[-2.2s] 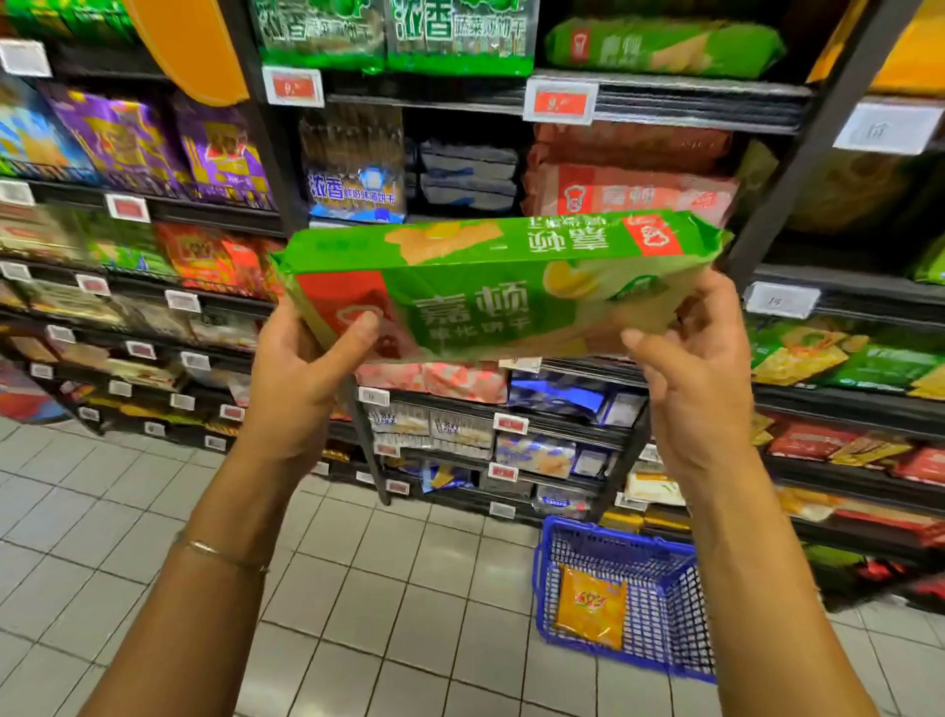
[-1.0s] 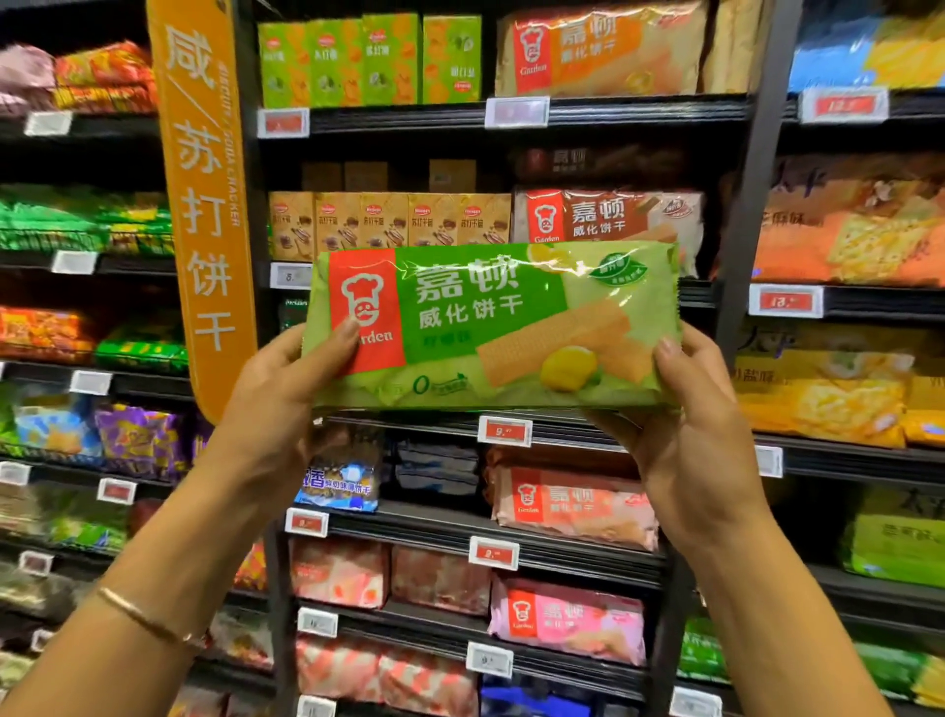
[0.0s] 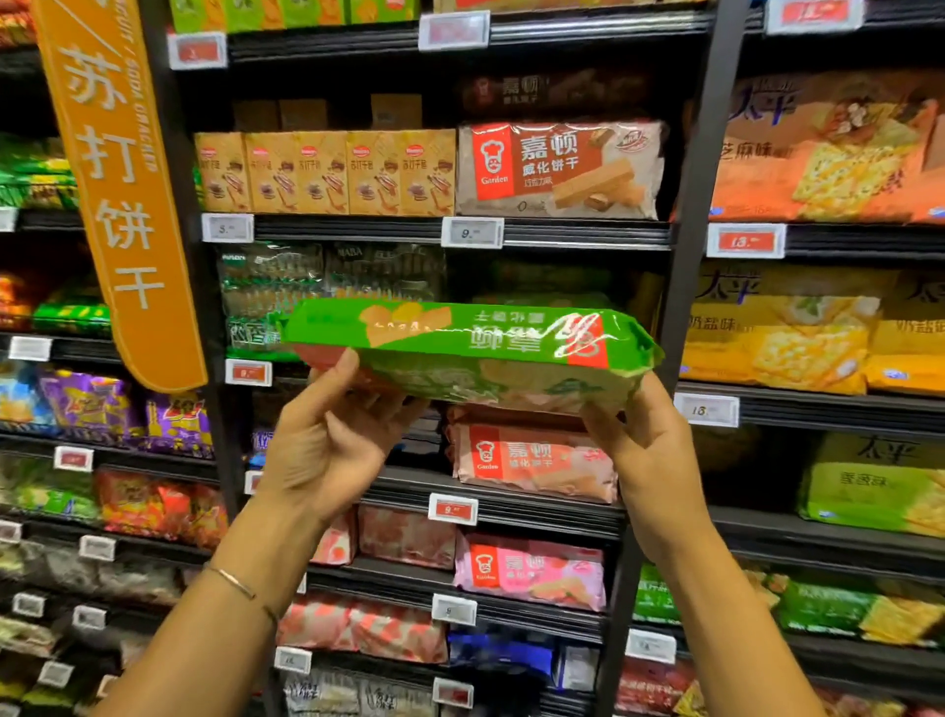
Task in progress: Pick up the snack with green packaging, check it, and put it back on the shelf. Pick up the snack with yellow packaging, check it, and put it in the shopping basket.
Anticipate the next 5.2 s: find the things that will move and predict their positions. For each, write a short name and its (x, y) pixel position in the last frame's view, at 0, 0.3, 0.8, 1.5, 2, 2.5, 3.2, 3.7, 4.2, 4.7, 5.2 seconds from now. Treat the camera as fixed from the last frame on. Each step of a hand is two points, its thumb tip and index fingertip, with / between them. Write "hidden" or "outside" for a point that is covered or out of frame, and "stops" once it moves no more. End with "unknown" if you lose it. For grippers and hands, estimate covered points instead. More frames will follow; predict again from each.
green Garden wafer pack: (470, 352) (523, 361) (547, 318) (544, 335) stops
yellow Pacific cracker pack: (780, 328) (780, 328) (780, 328) (780, 328) (780, 328) (780, 328) (780, 328) (780, 328) (797, 321) (837, 361) (857, 446)
left hand: (371, 366)/(378, 326) (447, 350)/(426, 347) (482, 313)/(464, 310) (470, 315)/(461, 301) (463, 329)/(457, 309) (472, 324)/(478, 305) (687, 358)/(694, 346) (745, 300)/(671, 312) (786, 296)/(711, 310) (786, 345)/(735, 335) (788, 422)/(733, 400)
right hand: (579, 392)/(589, 348) (610, 413)/(628, 370) (607, 303)/(631, 298) (614, 327)/(614, 320) (619, 332)/(630, 320) (621, 335)/(628, 325) (846, 375)/(806, 369) (910, 346)/(884, 344) (896, 335)/(881, 323) (942, 370)/(925, 363) outside/(928, 463)

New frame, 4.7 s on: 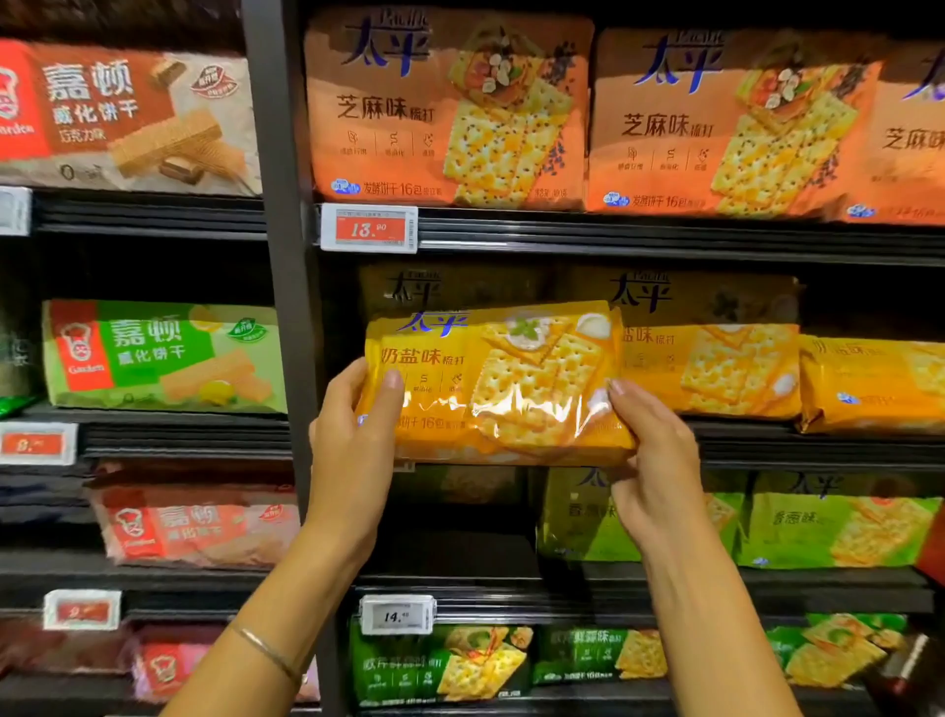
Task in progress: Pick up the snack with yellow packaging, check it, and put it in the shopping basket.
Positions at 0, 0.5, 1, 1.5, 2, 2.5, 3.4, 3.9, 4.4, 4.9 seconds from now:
yellow Pacific cracker pack: (495, 384) (496, 500) (436, 532) (235, 703) outside outside hidden hidden outside outside
left hand: (394, 370)/(375, 354) (351, 490)/(323, 453) (247, 500)/(308, 508) (4, 629)/(126, 632) outside outside unknown
right hand: (606, 390)/(609, 379) (627, 546)/(607, 501) (639, 523)/(589, 470) outside/(455, 625) outside outside unknown

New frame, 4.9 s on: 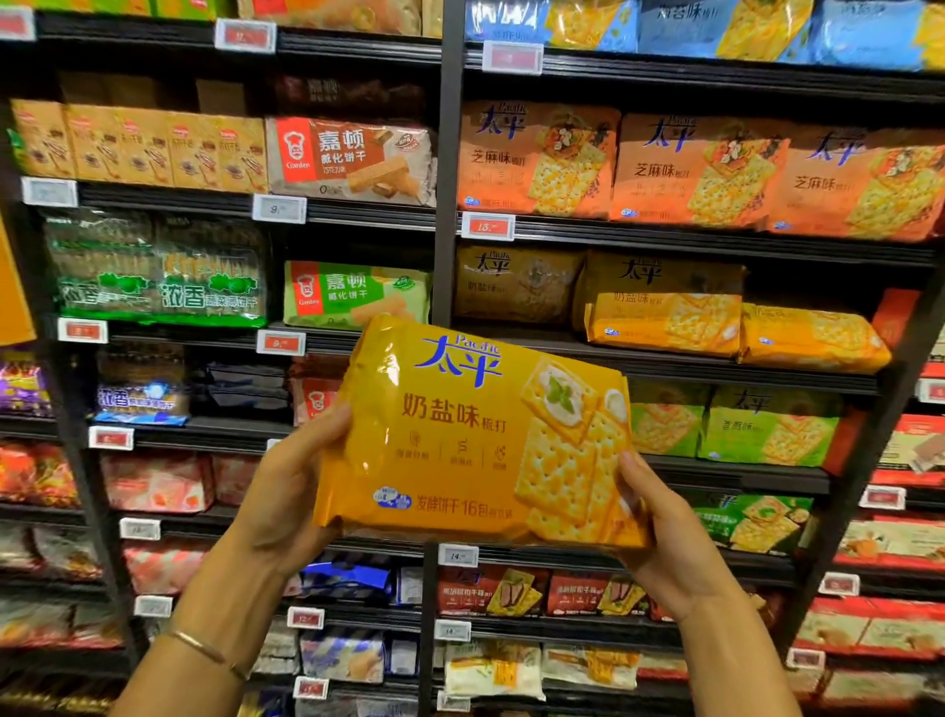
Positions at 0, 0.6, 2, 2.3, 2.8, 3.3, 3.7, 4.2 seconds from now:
yellow Pacific cracker pack: (480, 439) (449, 432) (460, 406) (485, 414) (515, 434) (594, 466) (561, 411) (550, 316)
left hand: (353, 407)/(400, 397) (478, 460)/(418, 379) (352, 479)/(331, 418) (367, 472)/(347, 426) (395, 453)/(399, 449) (470, 450)/(494, 489) (468, 399)/(477, 411) (483, 318)/(477, 305)
right hand: (611, 451)/(591, 427) (487, 507)/(449, 509) (540, 450)/(573, 418) (568, 478)/(585, 413) (600, 462)/(630, 427) (746, 439)/(700, 431) (666, 401)/(653, 395) (628, 316)/(624, 301)

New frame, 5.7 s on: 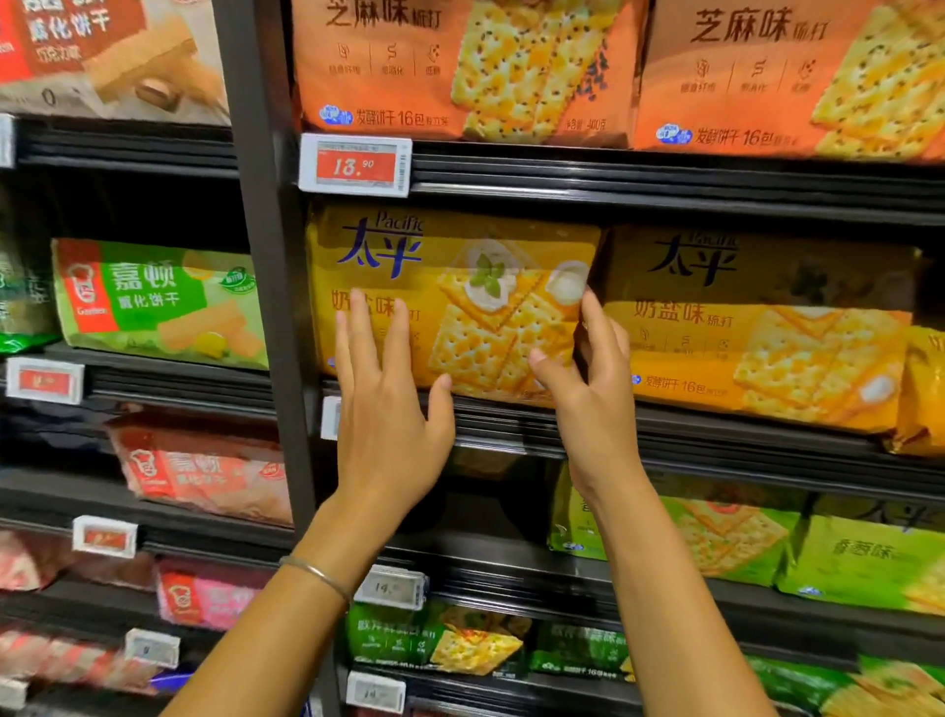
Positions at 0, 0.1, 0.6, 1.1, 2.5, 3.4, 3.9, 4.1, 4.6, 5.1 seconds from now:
yellow Pacific cracker pack: (450, 303) (448, 303) (436, 331) stops
yellow Pacific cracker pack: (756, 328) (756, 328) (756, 328) (793, 326) outside outside hidden hidden hidden outside
left hand: (442, 377)/(395, 304) (468, 390)/(424, 316) (705, 384)/(659, 325) (686, 289)/(618, 303) (601, 609)/(563, 529) outside outside outside outside outside
right hand: (534, 348)/(580, 290) (547, 354)/(582, 296) (875, 384)/(894, 350) outside/(911, 313) outside outside unknown

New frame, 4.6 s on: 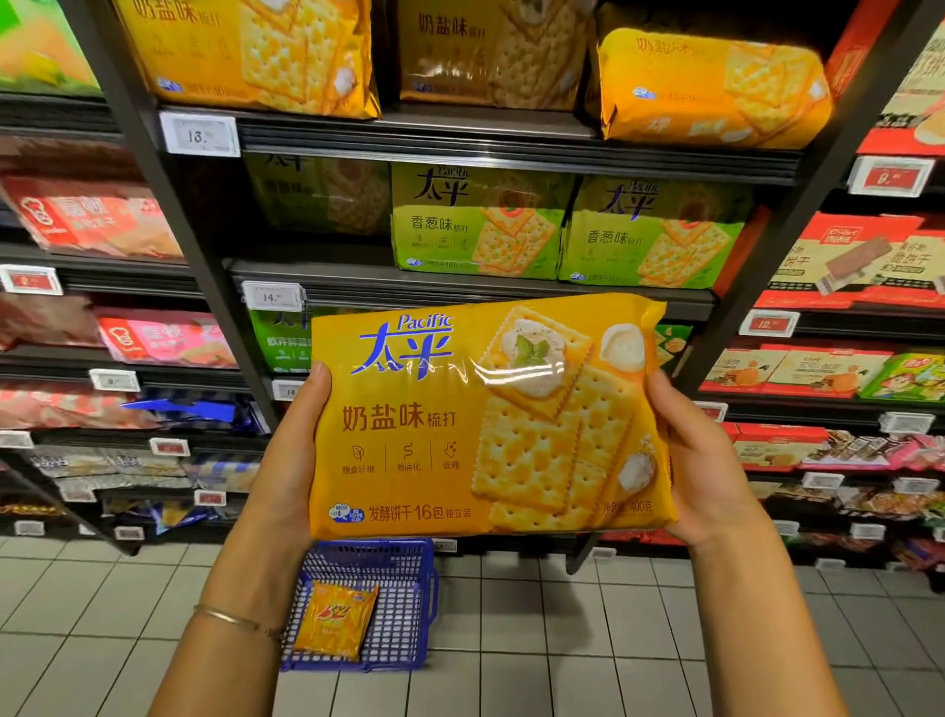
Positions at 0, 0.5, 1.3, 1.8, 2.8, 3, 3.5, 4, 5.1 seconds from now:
yellow Pacific cracker pack: (490, 417) (473, 431) (428, 423) (502, 430) (456, 474) (452, 470) (481, 462) (462, 463) (465, 455)
left hand: (327, 368)/(385, 377) (310, 381)/(352, 363) (280, 382)/(361, 377) (397, 409)/(411, 367) (427, 453)/(458, 453) (419, 449)/(460, 453) (399, 430)/(442, 444) (394, 461)/(430, 452) (391, 516)/(380, 442)
right hand: (647, 377)/(583, 368) (590, 420)/(563, 380) (567, 416)/(506, 421) (502, 477)/(452, 486) (478, 466)/(457, 450) (459, 485)/(471, 431) (561, 454)/(510, 453) (552, 473)/(512, 477) (490, 527)/(492, 467)

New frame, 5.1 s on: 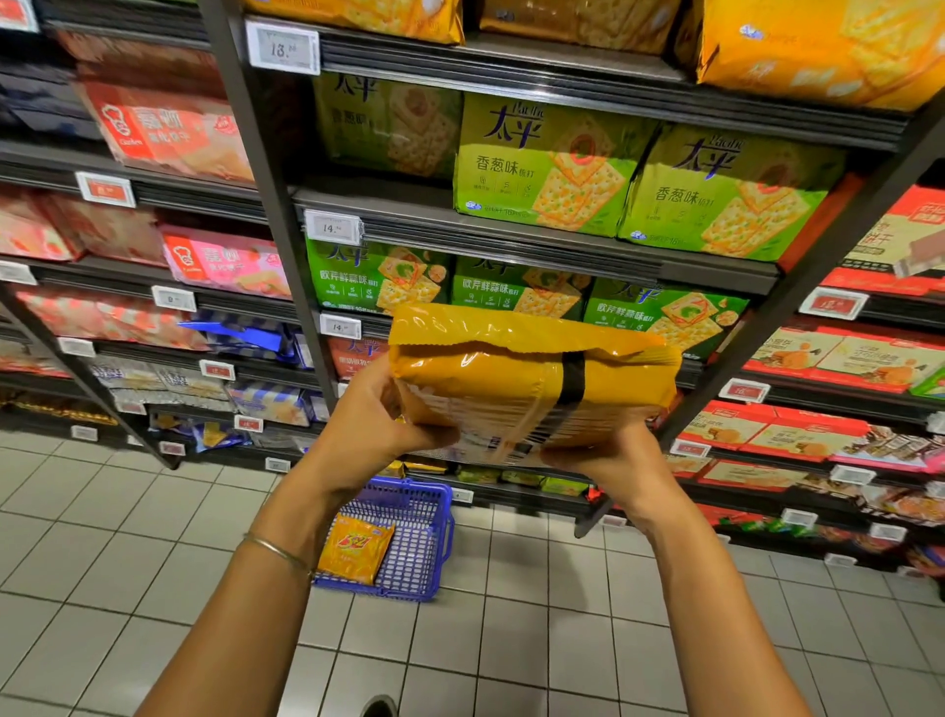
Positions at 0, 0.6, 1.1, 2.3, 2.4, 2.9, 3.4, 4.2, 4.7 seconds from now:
yellow Pacific cracker pack: (529, 384) (487, 418) (524, 437) (447, 411) (440, 397) (405, 390) (379, 441) (364, 539) (326, 474)
left hand: (448, 437)/(442, 368) (421, 362)/(395, 323) (408, 343)/(435, 358) (395, 411)/(415, 410) (395, 407)/(409, 415) (311, 399)/(369, 419) (310, 441)/(343, 455) (330, 516)/(330, 529) (288, 419)/(303, 421)
right hand: (539, 460)/(554, 399) (552, 400)/(574, 337) (591, 393)/(538, 407) (513, 428)/(522, 331) (500, 429)/(509, 345) (422, 420)/(448, 369) (427, 421)/(430, 428) (401, 550)/(404, 553) (396, 431)/(383, 436)

